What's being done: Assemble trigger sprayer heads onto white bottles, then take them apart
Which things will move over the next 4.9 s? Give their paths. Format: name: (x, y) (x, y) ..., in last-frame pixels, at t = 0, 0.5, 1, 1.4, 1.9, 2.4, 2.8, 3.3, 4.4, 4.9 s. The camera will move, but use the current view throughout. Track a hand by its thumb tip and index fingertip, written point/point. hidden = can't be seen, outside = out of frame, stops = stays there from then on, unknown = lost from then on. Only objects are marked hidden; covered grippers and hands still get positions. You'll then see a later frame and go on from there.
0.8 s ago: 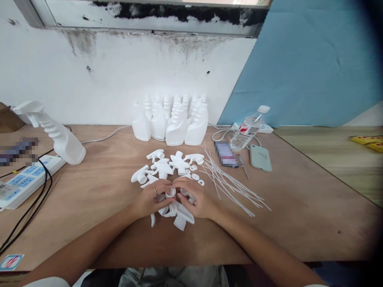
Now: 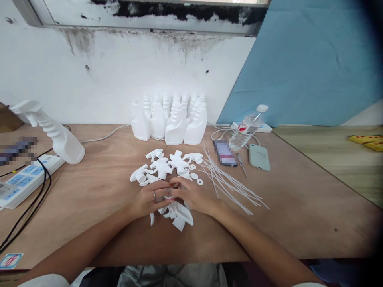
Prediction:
white trigger sprayer head: (168, 195) (169, 194) (167, 193) (168, 192) (170, 191) (169, 194) (169, 196) (169, 200) (167, 188) (168, 188)
thin white dip tube: hidden hidden hidden hidden hidden hidden hidden hidden (218, 172) (224, 166)
left hand: (171, 201)/(172, 198) (172, 201)/(173, 198) (171, 197)/(168, 192) (170, 194)/(171, 190) (172, 194)/(171, 186) (171, 198)/(170, 190) (170, 202)/(172, 194) (173, 207)/(169, 201) (172, 193)/(174, 184) (174, 194)/(175, 186)
right hand: (175, 194)/(170, 196) (176, 196)/(170, 197) (177, 200)/(168, 179) (172, 220)/(164, 178) (171, 205)/(165, 179) (170, 205)/(164, 182) (171, 206)/(166, 184) (173, 210)/(164, 187) (215, 171)/(220, 177) (220, 154)/(225, 155)

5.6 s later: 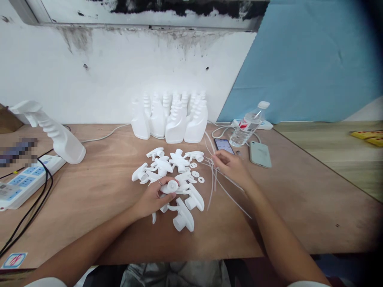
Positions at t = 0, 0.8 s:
right hand: (212, 157)/(213, 161) (204, 159)/(205, 165)

